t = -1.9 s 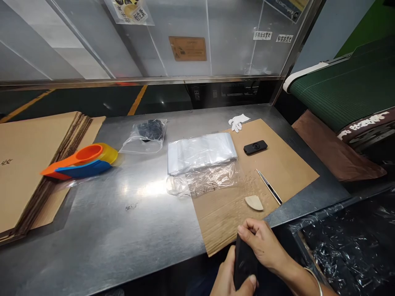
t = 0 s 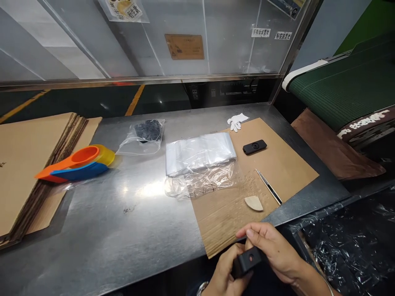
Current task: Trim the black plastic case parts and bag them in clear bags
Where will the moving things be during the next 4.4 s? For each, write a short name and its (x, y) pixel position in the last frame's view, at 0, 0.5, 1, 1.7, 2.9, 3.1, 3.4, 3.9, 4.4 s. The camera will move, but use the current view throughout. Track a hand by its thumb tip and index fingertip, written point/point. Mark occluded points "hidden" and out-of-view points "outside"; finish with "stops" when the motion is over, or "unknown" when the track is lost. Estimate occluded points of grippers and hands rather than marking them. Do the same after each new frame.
black plastic case: (248, 261) (244, 260) (234, 255) (225, 261) (217, 257) (215, 259) (214, 261) (215, 256) (217, 257)
beige wedge-shaped pad: (254, 203) (254, 203) (254, 203) (230, 251) (247, 202) stops
slim trimming knife: (269, 187) (269, 187) (269, 187) (269, 187) (269, 187) (264, 180) (266, 179) (233, 236) (230, 244)
left hand: (249, 275)/(248, 267) (248, 275)/(246, 253) (242, 267)/(235, 238) (239, 262)/(234, 253) (214, 264)/(220, 229) (207, 257)/(223, 229) (201, 252)/(222, 222) (201, 259)/(218, 227) (207, 269)/(222, 228)
right hand: (245, 230)/(237, 237) (247, 242)/(243, 246) (247, 220)/(239, 219) (235, 271)/(221, 248) (250, 203)/(246, 194) (266, 185)/(267, 177) (268, 184)/(266, 185) (244, 240)/(230, 234) (235, 244)/(235, 260)

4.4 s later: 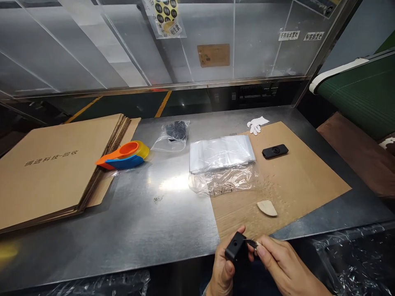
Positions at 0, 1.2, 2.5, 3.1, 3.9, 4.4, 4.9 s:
black plastic case: (238, 257) (249, 274) (223, 240) (213, 234) (209, 235) (196, 242) (183, 258)
slim trimming knife: (255, 245) (270, 245) (250, 252) (234, 269) (232, 272) (236, 262) (223, 270)
left hand: (230, 266)/(243, 229) (239, 242)/outside (208, 218)/(225, 209) (193, 220)/(214, 211) (186, 228)/(208, 209) (167, 246)/(191, 216) (145, 287)/(174, 229)
right hand: (257, 247)/(257, 263) (257, 259)/(255, 257) (255, 252)/(257, 277) (241, 271)/(243, 295) (241, 275)/outside (247, 265)/(237, 264) (244, 273)/(231, 254)

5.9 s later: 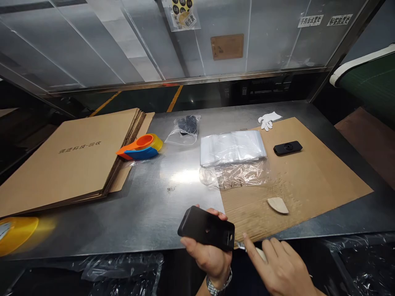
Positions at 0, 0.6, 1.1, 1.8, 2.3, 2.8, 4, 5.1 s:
black plastic case: (207, 229) (216, 228) (217, 230) (223, 227) (226, 226) (244, 228) (266, 264) (255, 249)
slim trimming knife: (259, 253) (258, 249) (257, 249) (258, 245) (257, 244) (269, 239) (270, 223) (271, 246)
left hand: (181, 240)/(199, 209) (199, 214)/(214, 199) (197, 217)/(215, 202) (206, 209)/(224, 198) (208, 210)/(231, 203) (234, 204)/(251, 207) (255, 227)/(281, 264) (245, 220)/(256, 225)
right hand: (262, 254)/(245, 234) (263, 252)/(253, 235) (263, 252)/(254, 237) (263, 246)/(270, 258) (260, 243)/(267, 254) (260, 243)/(270, 253) (265, 225)/(273, 238) (263, 268)/(257, 232)

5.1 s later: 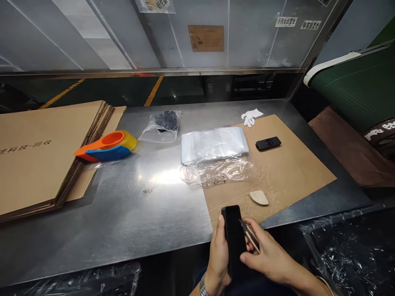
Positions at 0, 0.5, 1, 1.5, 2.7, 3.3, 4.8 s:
black plastic case: (235, 243) (232, 235) (240, 238) (231, 221) (241, 244) (242, 244) (241, 191)
slim trimming knife: (251, 237) (253, 232) (259, 217) (265, 233) (246, 217) (245, 219) (295, 180)
left hand: (226, 215)/(238, 218) (223, 210)/(241, 210) (240, 222)/(251, 226) (216, 215)/(218, 205) (234, 234)/(230, 217) (237, 236)/(232, 218) (232, 180)/(231, 179)
right hand: (243, 259)/(238, 225) (245, 247)/(238, 220) (251, 223)/(245, 213) (254, 237)/(254, 222) (250, 223)/(243, 219) (249, 224)/(241, 217) (231, 154)/(232, 157)

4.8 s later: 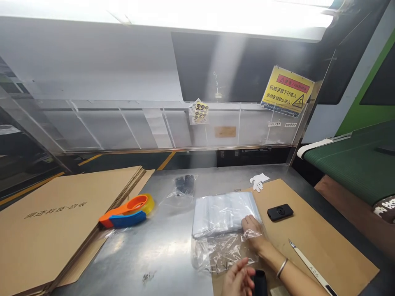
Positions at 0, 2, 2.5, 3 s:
clear plastic bag: (246, 234) hidden hidden (253, 268)

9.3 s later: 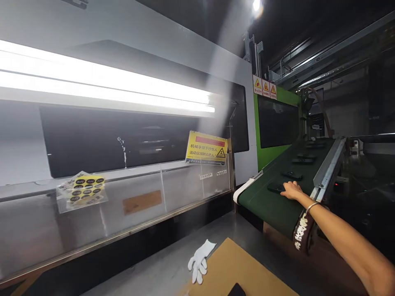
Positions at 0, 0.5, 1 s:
black plastic case: (276, 188) outside hidden
right hand: (282, 193)/(283, 188) outside unknown

